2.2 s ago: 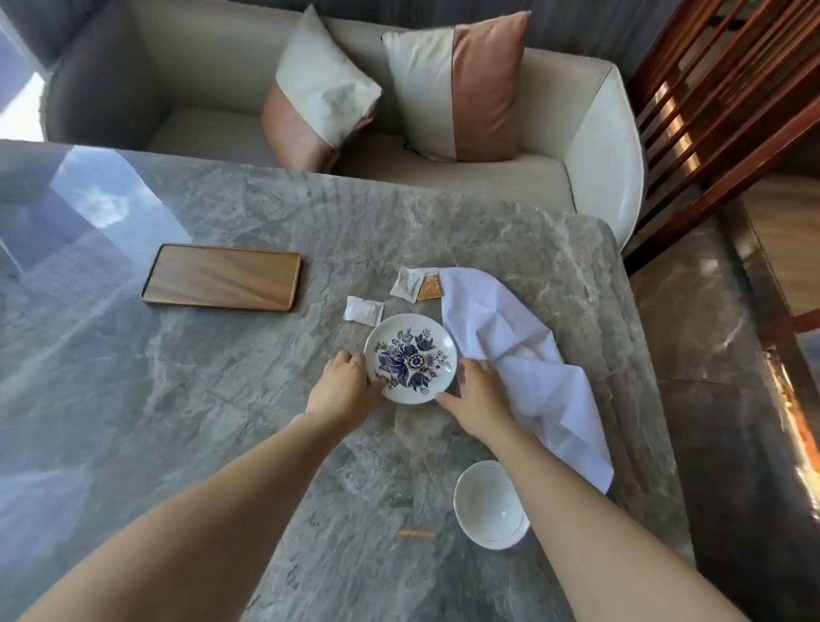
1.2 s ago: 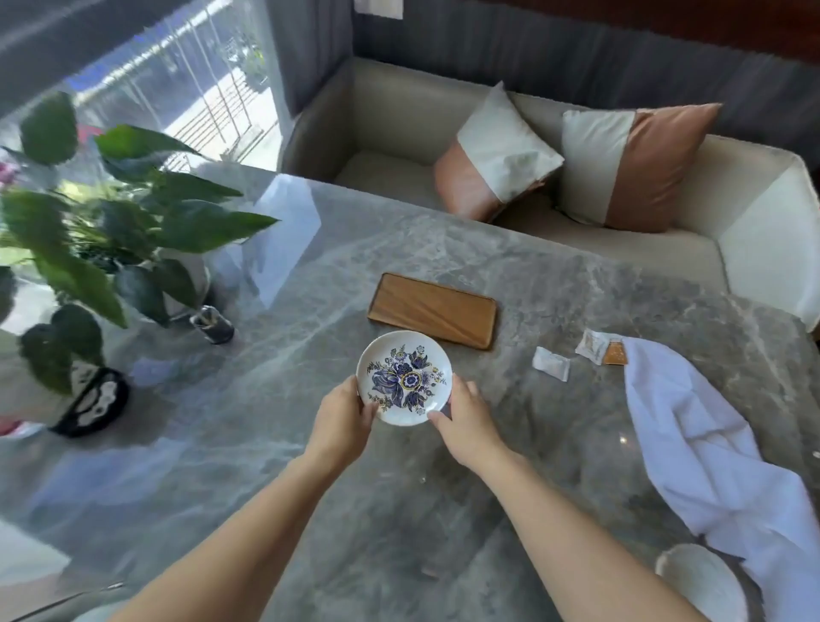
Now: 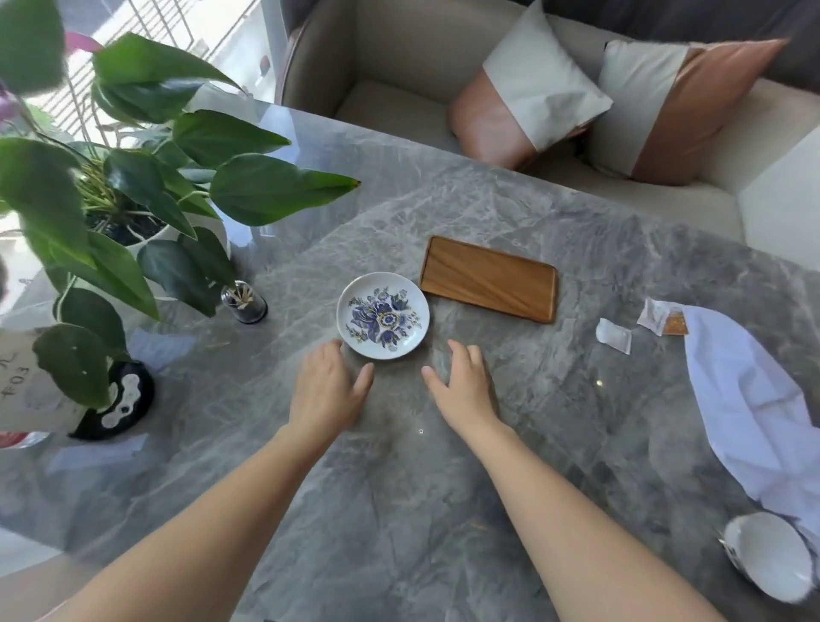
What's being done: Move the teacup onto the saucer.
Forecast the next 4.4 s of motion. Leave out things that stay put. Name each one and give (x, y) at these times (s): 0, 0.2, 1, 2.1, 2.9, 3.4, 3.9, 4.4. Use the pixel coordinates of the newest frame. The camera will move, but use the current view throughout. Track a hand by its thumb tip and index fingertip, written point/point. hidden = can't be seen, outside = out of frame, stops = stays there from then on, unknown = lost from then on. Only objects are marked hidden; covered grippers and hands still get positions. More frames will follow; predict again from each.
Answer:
white teacup with gold handle: (769, 555) (769, 555) (769, 552) (726, 520) (482, 363) (386, 310) stops
left hand: (368, 370)/(341, 358) (418, 418)/(381, 391) (643, 548)/(601, 468) (604, 528)/(582, 466) (396, 406)/(344, 365) (369, 392)/(320, 353) (370, 394)/(323, 359) (389, 397)/(349, 360)
right hand: (427, 368)/(452, 343) (472, 407)/(494, 377) (763, 594)/(810, 554) (717, 563)/(774, 537) (475, 405)/(511, 357) (372, 343)/(408, 298) (370, 337)/(408, 293) (449, 361)/(482, 320)

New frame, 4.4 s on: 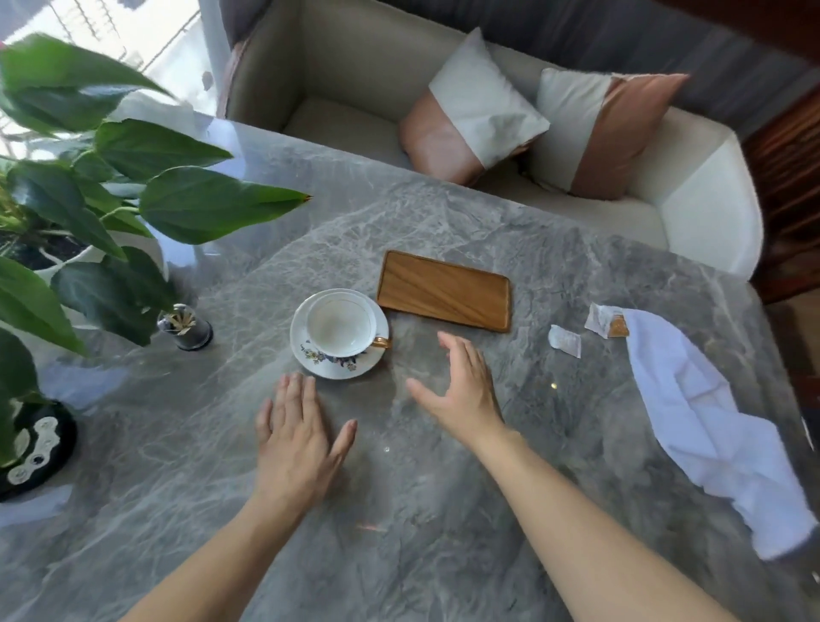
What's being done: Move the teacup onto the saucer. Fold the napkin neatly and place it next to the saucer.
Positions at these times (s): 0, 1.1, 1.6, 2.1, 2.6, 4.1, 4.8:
white cloth napkin: (707, 421) (691, 416) (708, 425) (811, 483) (812, 455) (578, 526) (561, 499)
left hand: (349, 420)/(304, 384) (675, 473)/(668, 445) (711, 475)/(695, 462) (780, 430)/(755, 433) (701, 336)/(687, 355) (438, 564)/(448, 604) (436, 432)/(433, 454)
right hand: (409, 378)/(440, 334) (689, 481)/(698, 473) (770, 486)/(778, 497) outside outside (718, 570)/(720, 589) (679, 448)/(680, 464)

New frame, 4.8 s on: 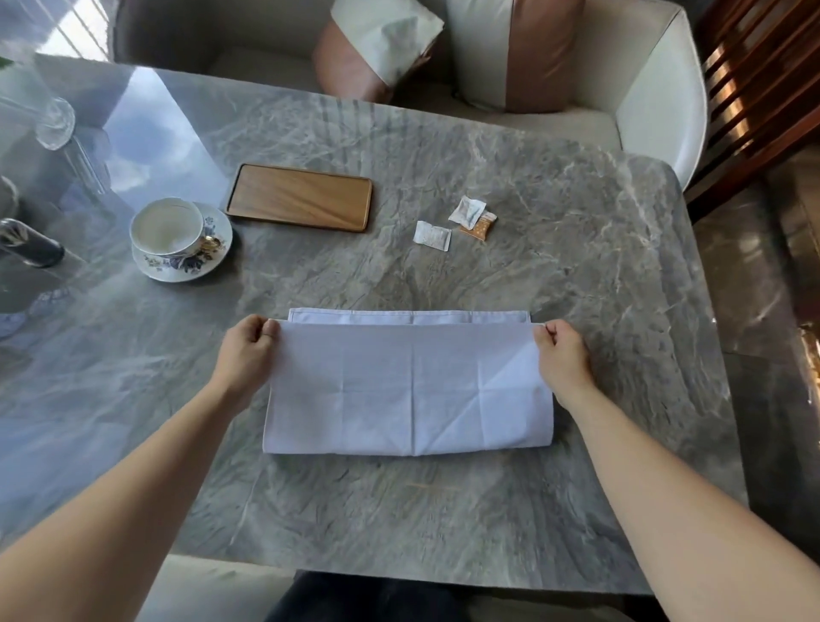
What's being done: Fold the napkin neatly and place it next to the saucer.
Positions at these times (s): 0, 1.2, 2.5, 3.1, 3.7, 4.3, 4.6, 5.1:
white cloth napkin: (410, 385) (408, 377) (378, 373) (342, 376) stops
left hand: (269, 323)/(269, 345) (395, 404)/(374, 362) (431, 313)/(416, 347) (299, 305)/(291, 330) (283, 320)/(286, 327) (275, 325)/(286, 325) (307, 373)/(293, 334) (329, 400)/(305, 354)
right hand: (539, 329)/(540, 344) (427, 394)/(445, 351) (456, 396)/(449, 401) (304, 419)/(300, 415) (274, 433)/(280, 422) (262, 438)/(271, 428) (346, 404)/(348, 372) (373, 398)/(397, 352)

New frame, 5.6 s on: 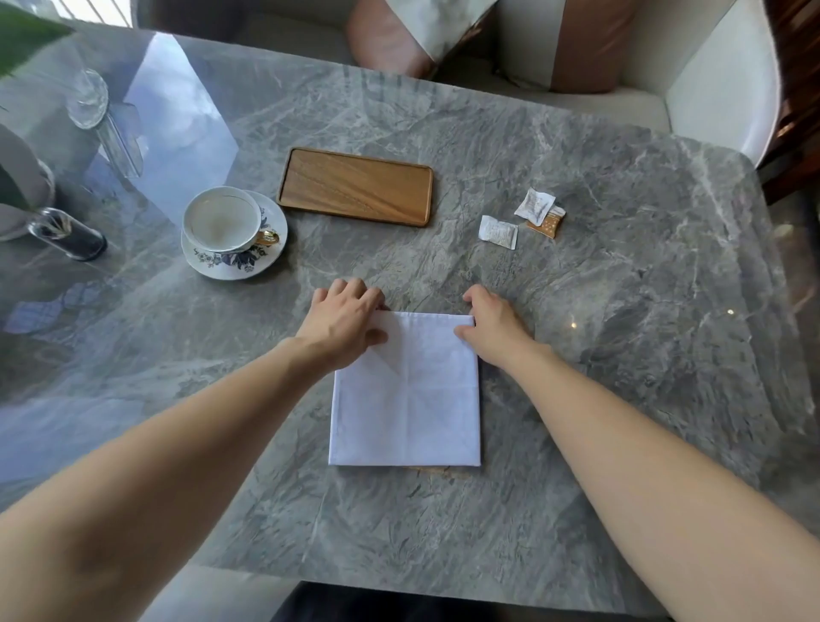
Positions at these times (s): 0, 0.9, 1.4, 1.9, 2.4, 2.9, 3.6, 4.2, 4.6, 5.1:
white cloth napkin: (406, 389) (410, 414) (412, 420) (411, 421) (417, 422) (417, 422) (419, 388) (378, 393) stops
left hand: (384, 337)/(378, 307) (354, 383)/(360, 375) (353, 453)/(360, 449) (350, 449)/(351, 453) (411, 427)/(404, 381) (420, 442)/(402, 381) (428, 406)/(403, 347) (357, 407)/(346, 362) (332, 401)/(326, 359) (363, 404)/(343, 358)
right hand: (457, 327)/(467, 303) (485, 398)/(484, 392) (476, 458)/(473, 448) (482, 457)/(482, 460) (439, 429)/(443, 382) (431, 438)/(457, 381) (465, 363)/(477, 369) (407, 383)/(419, 369) (349, 398)/(361, 376) (386, 409)/(399, 357)

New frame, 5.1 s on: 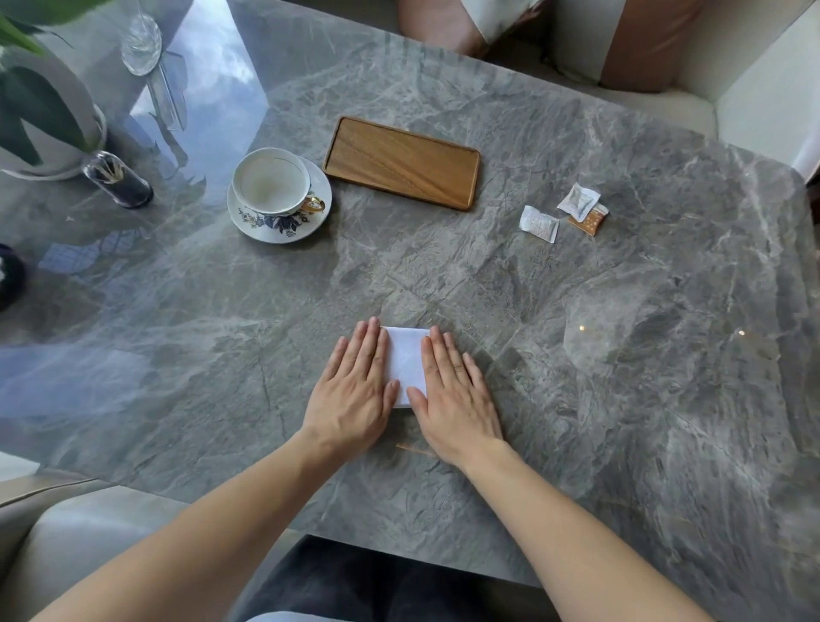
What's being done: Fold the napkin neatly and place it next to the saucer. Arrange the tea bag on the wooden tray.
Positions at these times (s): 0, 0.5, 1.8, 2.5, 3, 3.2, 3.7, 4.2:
white cloth napkin: (405, 365) (405, 368) (259, 278) (260, 274) (253, 278) stops
left hand: (392, 377)/(376, 332) (396, 352)/(381, 340) (215, 279)/(219, 267) (254, 292)/(228, 253) (267, 260)/(239, 226) (332, 258)/(305, 216) (502, 248)/(474, 208) (548, 238)/(547, 207)
right hand: (414, 386)/(431, 337) (418, 381)/(447, 379) (282, 296)/(296, 271) (272, 302)/(293, 255) (310, 290)/(326, 248) (386, 286)/(407, 246) (568, 255)/(589, 226) (599, 224)/(603, 198)

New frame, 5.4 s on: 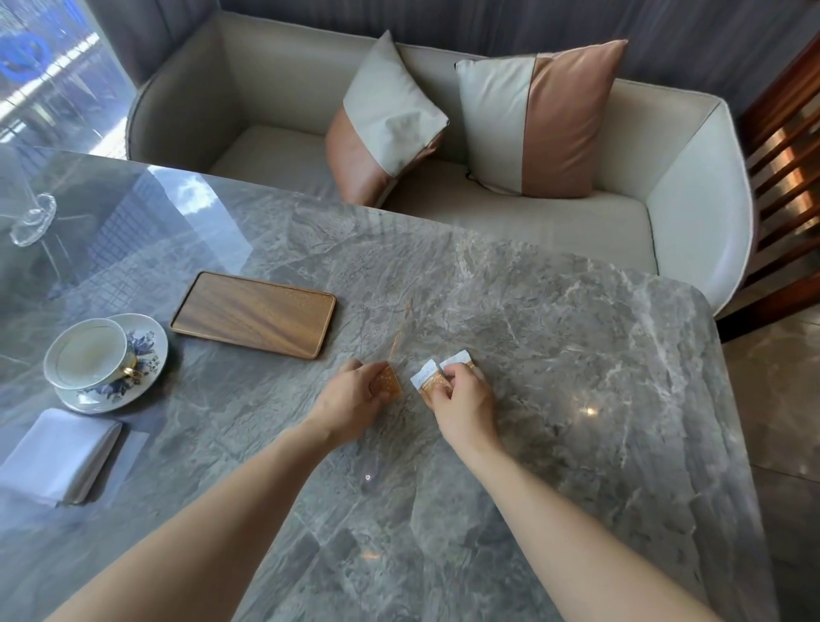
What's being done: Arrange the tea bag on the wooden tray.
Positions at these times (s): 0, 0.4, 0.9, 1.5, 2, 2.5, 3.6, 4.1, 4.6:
white and orange tea bag: (384, 382) (381, 401) (370, 402) (369, 391) (384, 401) (339, 400) (244, 301) (227, 305) (219, 303)
white and orange tea bag: (430, 381) (427, 382) (391, 387) (393, 396) (397, 404) (357, 401) (252, 309) stops
white and orange tea bag: (460, 365) (459, 366) (463, 376) (460, 372) (418, 398) (380, 400) (271, 315) (265, 312) (274, 309)
left hand: (383, 392)/(385, 366) (369, 388)/(386, 361) (366, 401)/(350, 400) (391, 402)/(352, 394) (393, 406)/(385, 398) (372, 408)/(361, 396) (262, 313)/(245, 295) (236, 329)/(212, 298) (236, 348)/(236, 312)
right hand: (442, 387)/(441, 377) (433, 386)/(436, 389) (396, 385)/(400, 380) (456, 379)/(481, 367) (421, 400)/(423, 397) (382, 399)/(395, 407) (283, 334)/(328, 297) (263, 342)/(284, 306) (257, 349)/(269, 317)

